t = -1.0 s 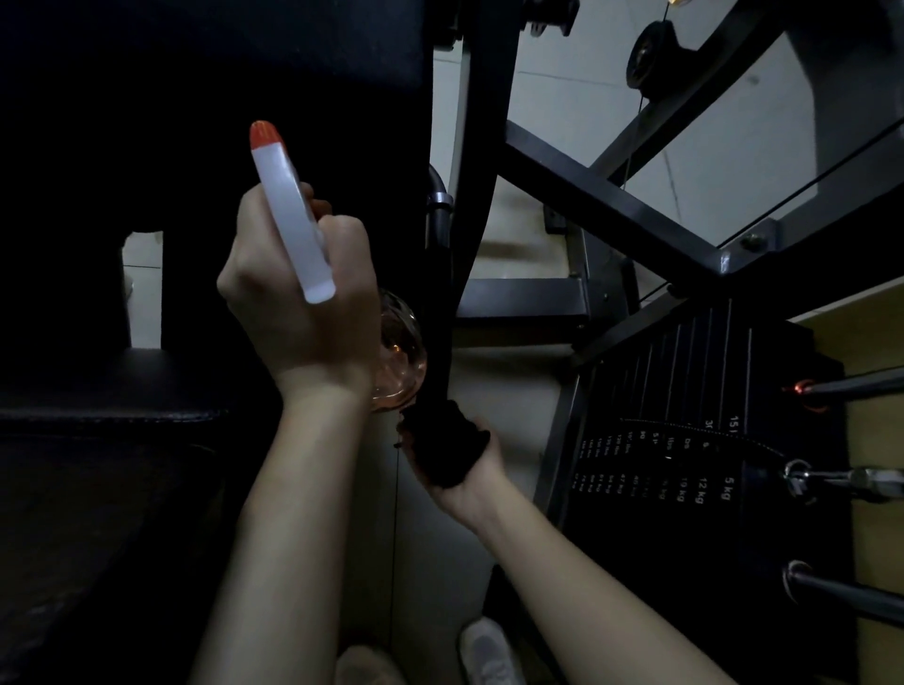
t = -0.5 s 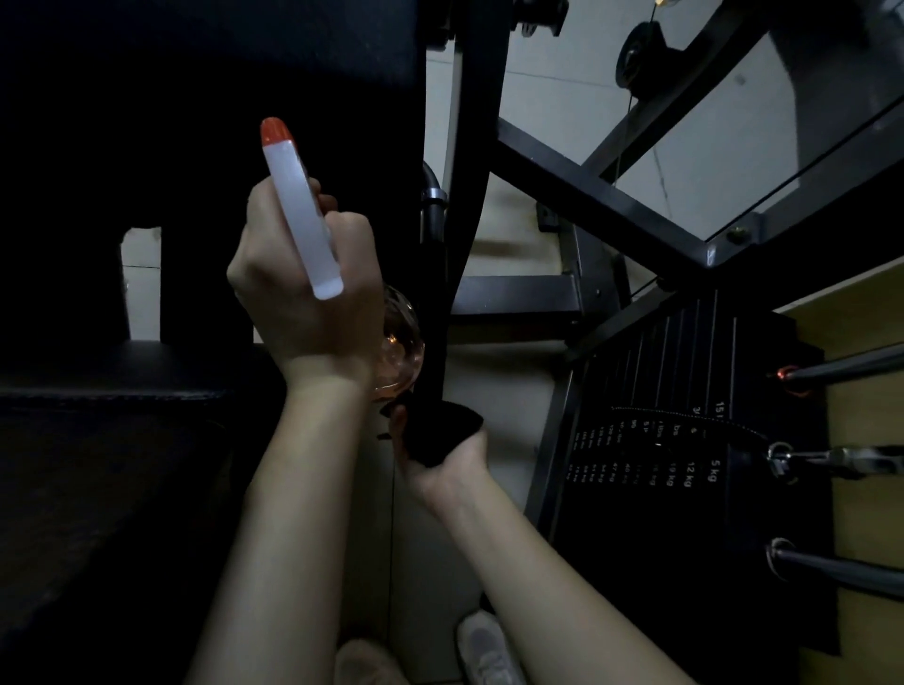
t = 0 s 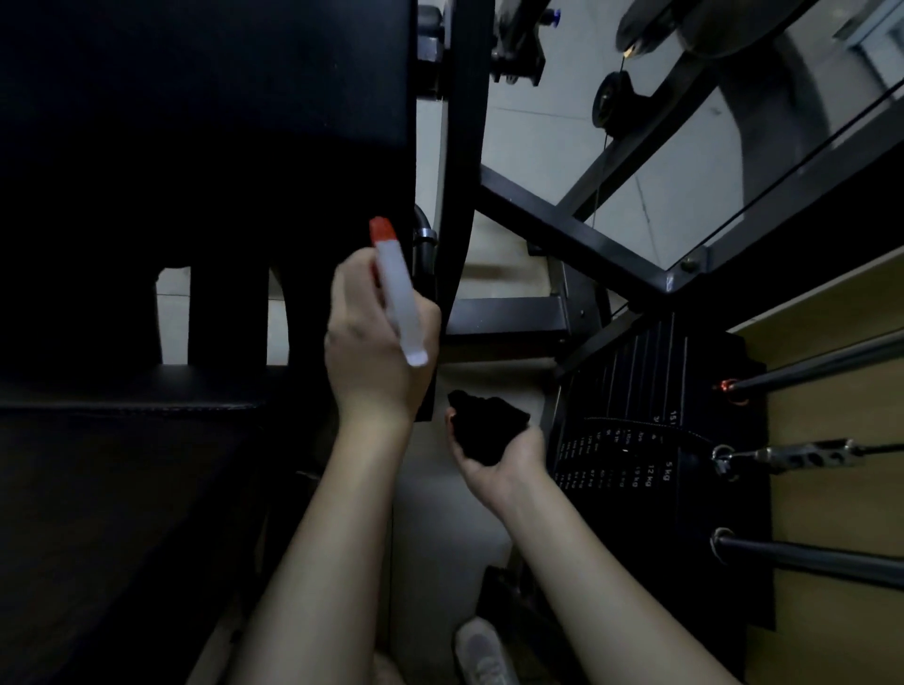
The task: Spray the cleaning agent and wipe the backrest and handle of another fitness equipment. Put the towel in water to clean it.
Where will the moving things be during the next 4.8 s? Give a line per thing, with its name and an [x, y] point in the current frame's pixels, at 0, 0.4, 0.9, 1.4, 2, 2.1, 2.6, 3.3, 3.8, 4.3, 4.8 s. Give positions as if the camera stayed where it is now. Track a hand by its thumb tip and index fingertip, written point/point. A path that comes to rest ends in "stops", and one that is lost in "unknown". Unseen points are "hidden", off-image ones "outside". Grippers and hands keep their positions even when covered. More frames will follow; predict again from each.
pink spray bottle with white and red nozzle: [397, 346] [420, 408] [484, 566] outside hidden hidden hidden hidden hidden hidden outside
black towel: [486, 427] [501, 417] [557, 431] [617, 549] outside outside hidden hidden hidden outside outside
left hand: [397, 291]/[377, 266] [454, 352]/[426, 299] [522, 533]/[525, 468] outside unknown
right hand: [497, 416]/[472, 402] [529, 392]/[493, 386] [586, 397]/[547, 398] [659, 497]/[600, 494] outside outside unknown

